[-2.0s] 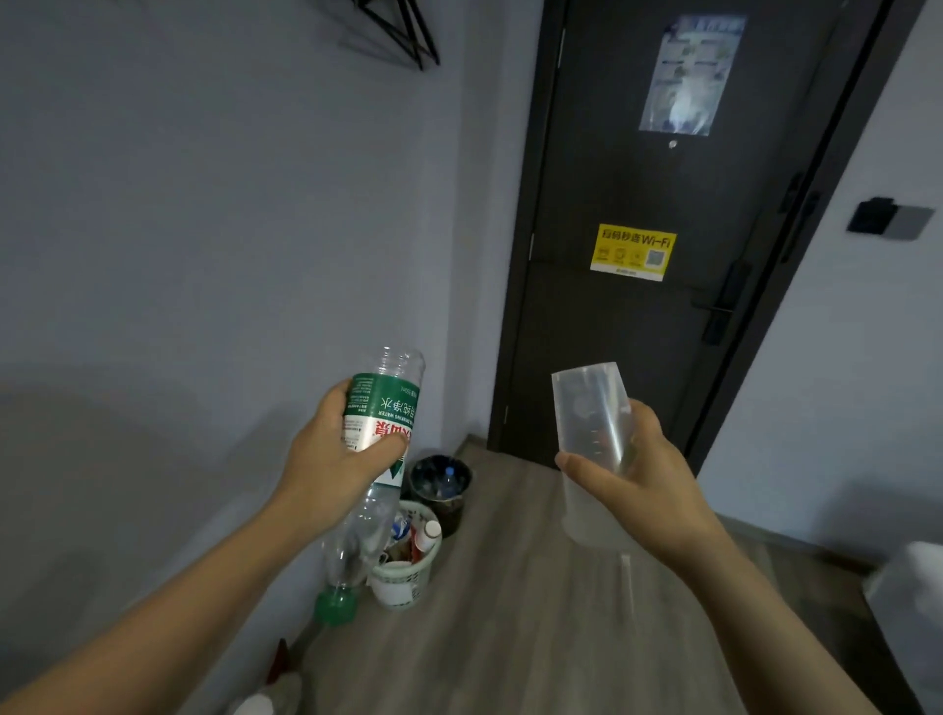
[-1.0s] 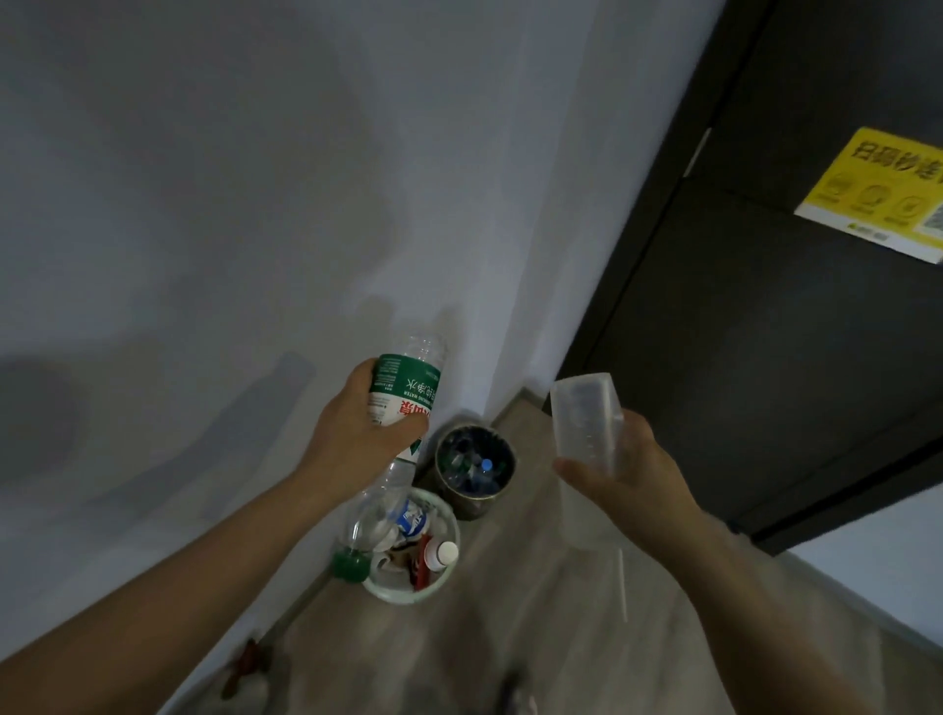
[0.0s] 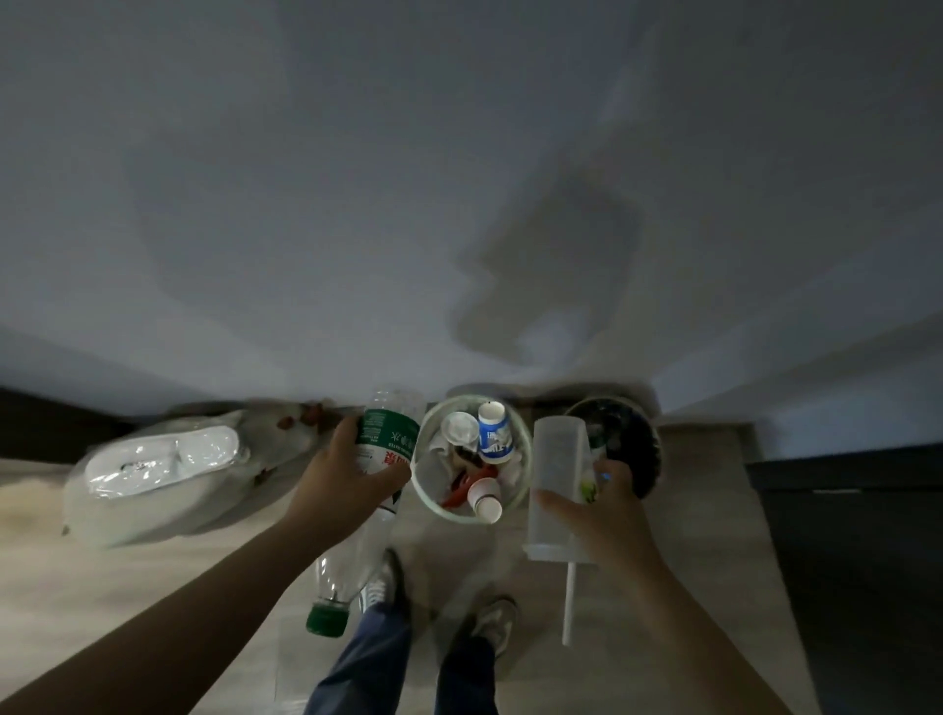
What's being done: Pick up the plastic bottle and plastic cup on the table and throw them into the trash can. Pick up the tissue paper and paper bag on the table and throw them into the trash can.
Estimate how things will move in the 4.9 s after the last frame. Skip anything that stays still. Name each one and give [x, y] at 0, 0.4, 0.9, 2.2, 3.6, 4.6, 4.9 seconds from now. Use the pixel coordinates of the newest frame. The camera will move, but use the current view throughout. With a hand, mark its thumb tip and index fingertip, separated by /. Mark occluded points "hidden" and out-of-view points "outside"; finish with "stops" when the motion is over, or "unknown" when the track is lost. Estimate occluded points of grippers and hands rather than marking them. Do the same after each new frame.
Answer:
green-label plastic bottle: [365, 509] [372, 495] [358, 491] [494, 461] [642, 451] hidden hidden
clear plastic cup with straw: [561, 489] [490, 472] [446, 459] hidden [508, 479] hidden hidden
left hand: [411, 465]/[376, 425] [402, 469]/[380, 437] [387, 470]/[369, 437] [528, 450]/[518, 414] [621, 447]/[631, 424] unknown
right hand: [541, 495]/[589, 469] [478, 470]/[498, 470] [455, 461]/[476, 460] [578, 500]/[587, 482] [664, 539]/[678, 523] unknown

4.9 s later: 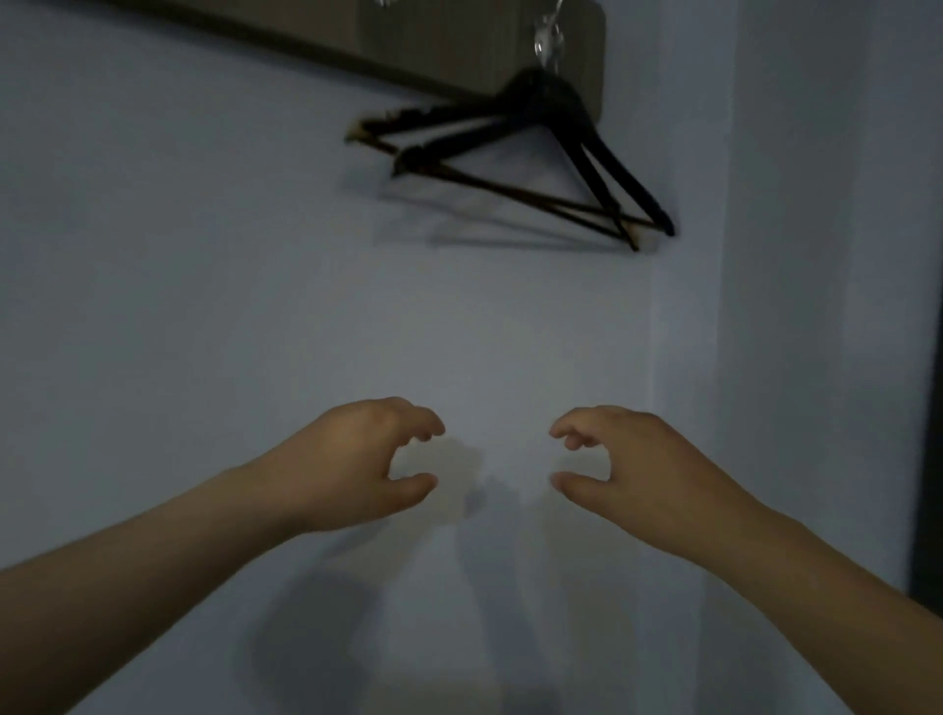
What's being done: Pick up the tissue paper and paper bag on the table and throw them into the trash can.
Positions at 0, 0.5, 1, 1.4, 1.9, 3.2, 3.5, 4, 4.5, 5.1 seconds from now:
left hand: [441, 472]/[456, 419] [156, 542]/[158, 447] unknown
right hand: [546, 471]/[541, 428] [329, 456]/[302, 399] unknown

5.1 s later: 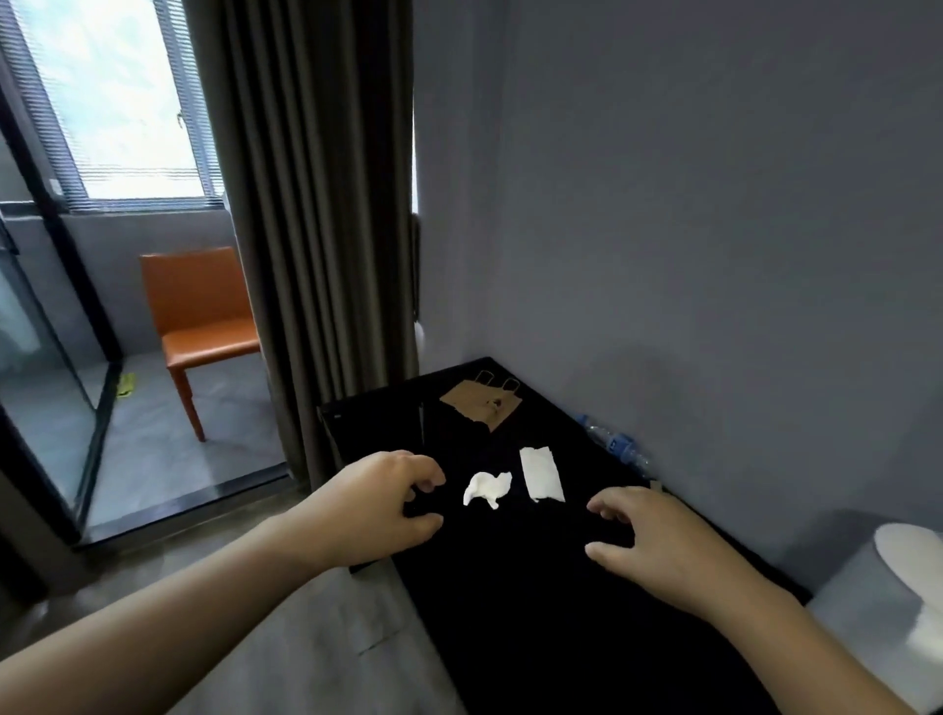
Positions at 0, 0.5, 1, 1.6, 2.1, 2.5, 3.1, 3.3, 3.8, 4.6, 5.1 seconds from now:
crumpled white tissue: [488, 488] [488, 488] [488, 488] [488, 488] [488, 488] [490, 487] [482, 497] [503, 468] [515, 471] [460, 418] [430, 404]
folded white tissue: [542, 473] [542, 473] [542, 473] [542, 473] [542, 473] [542, 473] [542, 473] [542, 473] [543, 480] [494, 406] [455, 387]
small white paper scrap: [656, 485] [656, 485] [656, 485] [656, 485] [656, 485] [653, 485] [636, 487] [610, 491] [568, 491] [519, 440] [482, 393]
left hand: [446, 518]/[454, 481] [421, 406]/[435, 387] [439, 388]/[456, 378] [505, 412]/[516, 408] [503, 448]/[511, 447] [497, 476]/[502, 472] [492, 483]/[497, 480] [511, 457]/[518, 452] [533, 469]/[563, 457] [484, 406]/[483, 401] [444, 388]/[434, 387]
right hand: [583, 542]/[579, 498] [509, 451]/[520, 430] [515, 433]/[534, 420] [593, 460]/[609, 453] [626, 475]/[645, 476] [642, 490]/[659, 495] [637, 492]/[643, 492] [612, 497]/[620, 492] [569, 498]/[575, 493] [520, 446]/[525, 438] [484, 395]/[485, 395]

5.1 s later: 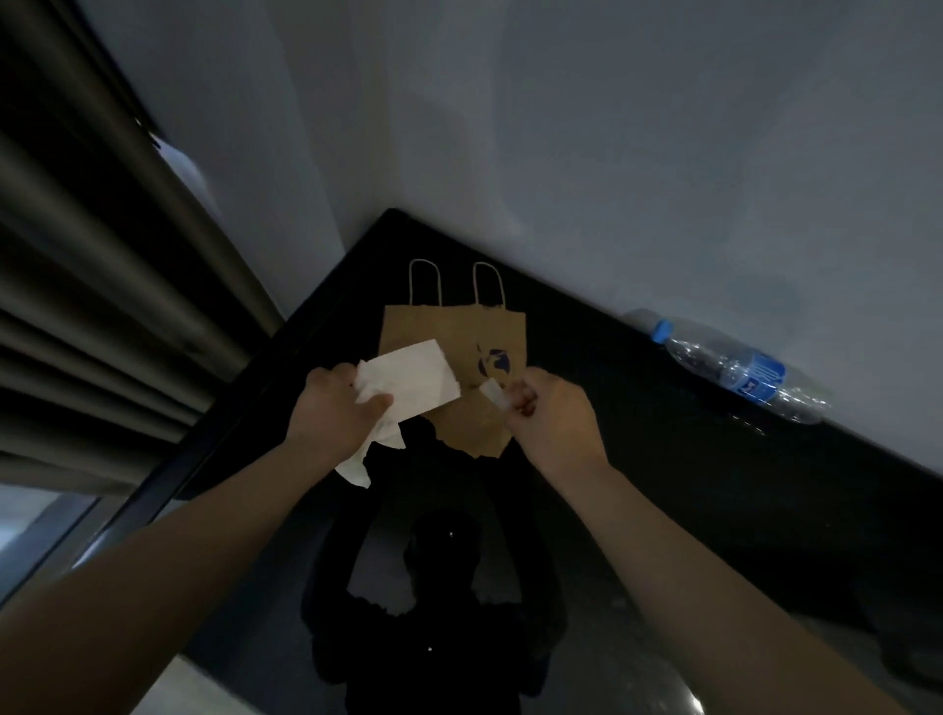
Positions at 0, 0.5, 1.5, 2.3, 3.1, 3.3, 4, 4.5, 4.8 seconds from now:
crumpled white tissue: [368, 442] [404, 407] [396, 372] hidden hidden hidden hidden hidden hidden
folded white tissue: [410, 380] [440, 357] [456, 343] [487, 342] [558, 373] [561, 375] [616, 334] outside hidden
small white paper scrap: [494, 394] hidden hidden hidden [561, 346] [563, 345] [617, 301] outside hidden
brown paper bag: [457, 369] [462, 380] [458, 379] [470, 383] [526, 409] [527, 408] [562, 384] outside hidden
blue-label plastic bottle: [743, 372] [743, 372] [743, 372] [743, 372] [743, 410] [741, 421] [789, 480] hidden hidden
left hand: [387, 397]/[357, 398] [417, 355]/[379, 338] [505, 375]/[419, 336] [494, 376]/[475, 366] [556, 411]/[540, 399] [562, 409]/[545, 399] [611, 384]/[592, 388] outside unknown
right hand: [508, 404]/[507, 399] [503, 420]/[511, 398] [488, 444]/[498, 407] [655, 425]/[672, 380] [709, 430]/[743, 383] [704, 444]/[737, 404] [764, 452]/[805, 437] unknown

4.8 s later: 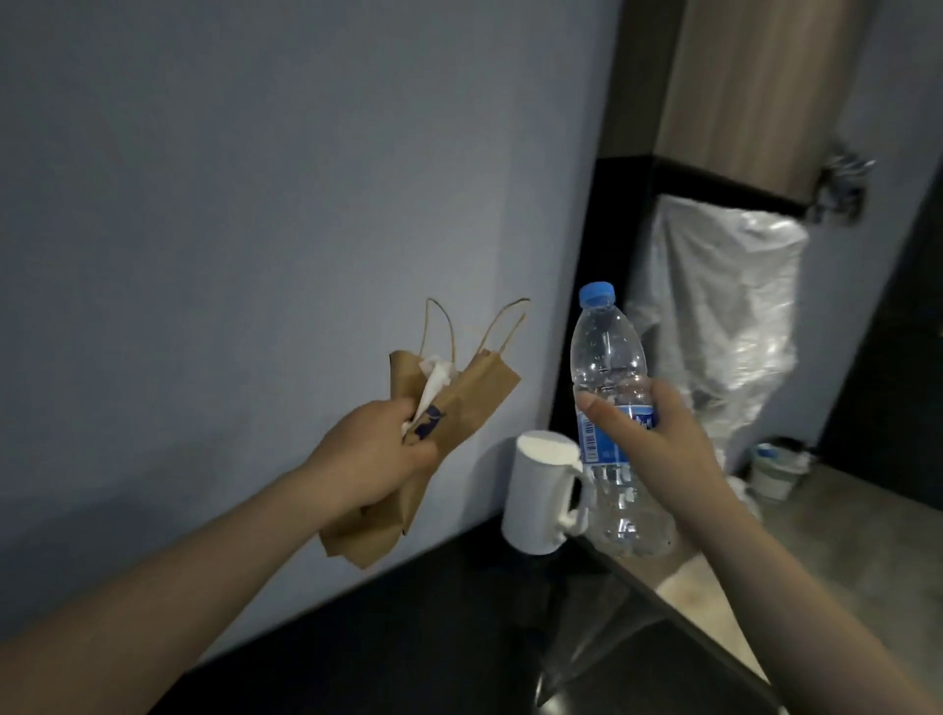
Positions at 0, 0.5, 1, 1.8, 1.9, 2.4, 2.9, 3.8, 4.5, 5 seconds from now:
folded white tissue: [433, 388] outside outside outside outside outside outside outside [888, 360] [859, 364]
brown paper bag: [414, 447] outside outside outside outside outside outside [941, 382] [887, 368] [861, 370]
blue-label plastic bottle: [619, 425] outside outside outside outside outside outside outside outside [914, 357]
left hand: [438, 435]/[431, 436] outside outside outside outside outside outside outside/[941, 382] [893, 367]/[882, 354] [868, 367]/[852, 361]
right hand: [587, 395]/[613, 389] outside outside outside outside outside outside outside [942, 354]/outside [906, 351]/[904, 356]

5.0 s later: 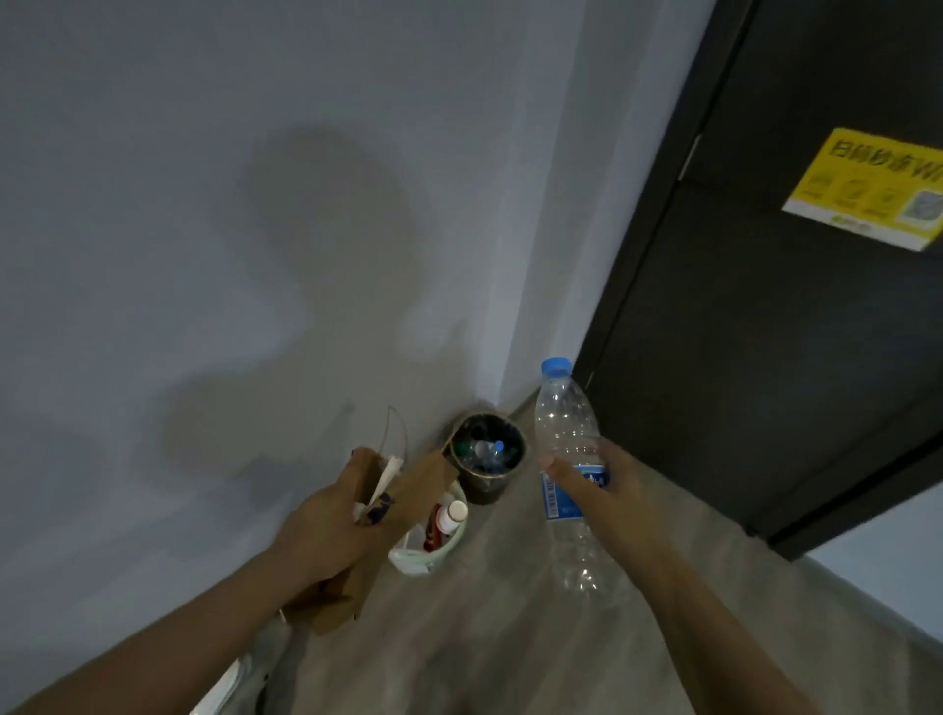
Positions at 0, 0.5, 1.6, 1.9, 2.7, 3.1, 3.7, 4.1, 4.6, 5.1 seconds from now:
folded white tissue: [386, 481] [399, 415] [431, 443] [427, 467] [433, 473] [434, 466] [426, 475] [422, 470] [429, 466] [429, 466]
brown paper bag: [371, 528] [391, 449] [432, 467] [427, 491] [431, 492] [428, 489] [425, 499] [425, 492] stops
blue-label plastic bottle: [575, 479] [535, 424] [511, 441] [504, 465] [495, 470] [489, 467] [483, 475] [477, 474] [485, 480] [502, 448]
left hand: [403, 511]/[380, 453] [414, 442]/[392, 424] [430, 466]/[419, 454] [425, 492]/[416, 484] [440, 496]/[419, 475] [443, 487]/[412, 466] [419, 495]/[401, 482] [433, 499]/[410, 487] [433, 495]/[398, 481] [450, 459]/[434, 455]
right hand: [547, 453]/[561, 442] [514, 406]/[532, 403] [497, 435]/[507, 431] [490, 459]/[500, 455] [483, 463]/[494, 459] [477, 459]/[488, 456] [470, 468]/[482, 464] [464, 466]/[476, 462] [472, 472]/[484, 468] [486, 442]/[499, 448]

